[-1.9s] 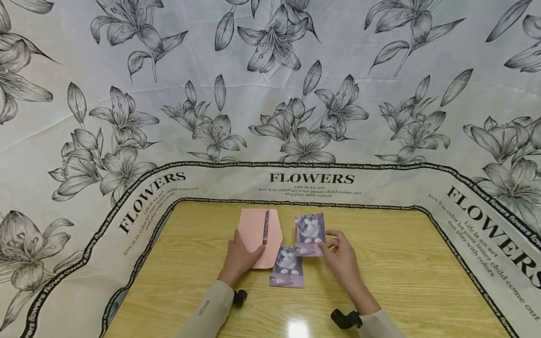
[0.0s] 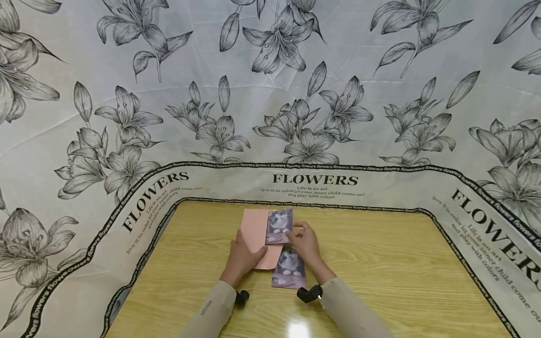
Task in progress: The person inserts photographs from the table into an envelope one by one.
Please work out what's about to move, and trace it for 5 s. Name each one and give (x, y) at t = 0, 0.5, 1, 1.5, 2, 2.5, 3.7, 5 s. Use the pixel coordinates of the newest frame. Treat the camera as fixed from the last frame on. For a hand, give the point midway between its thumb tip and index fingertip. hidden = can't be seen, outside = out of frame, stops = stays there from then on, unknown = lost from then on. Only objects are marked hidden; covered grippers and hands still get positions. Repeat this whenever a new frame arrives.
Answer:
right hand: (298, 228) (297, 228) (292, 230) (288, 231) (283, 230) (279, 229) (278, 228) (308, 254)

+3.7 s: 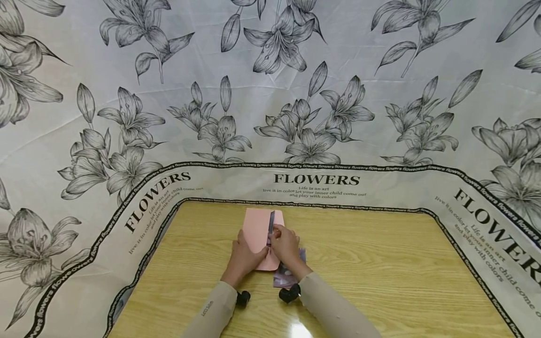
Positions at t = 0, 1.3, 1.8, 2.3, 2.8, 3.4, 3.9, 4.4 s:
purple cat photograph: (286, 273) (286, 273) (286, 273) (291, 268) (290, 270) (290, 270) (300, 263) (306, 246)
right hand: (280, 229) (310, 255) (313, 269) (308, 272) (308, 274) (310, 272) (319, 260) (326, 244)

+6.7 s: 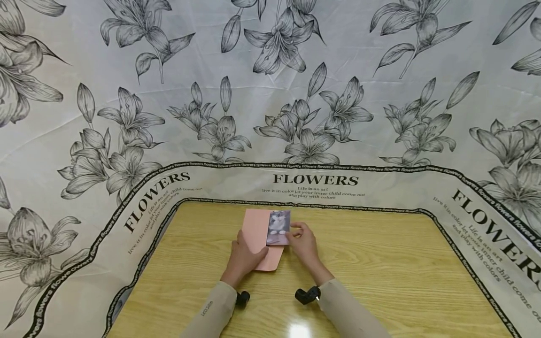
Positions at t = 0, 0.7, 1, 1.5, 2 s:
right hand: (296, 229) (290, 228) (287, 228) (283, 229) (279, 229)

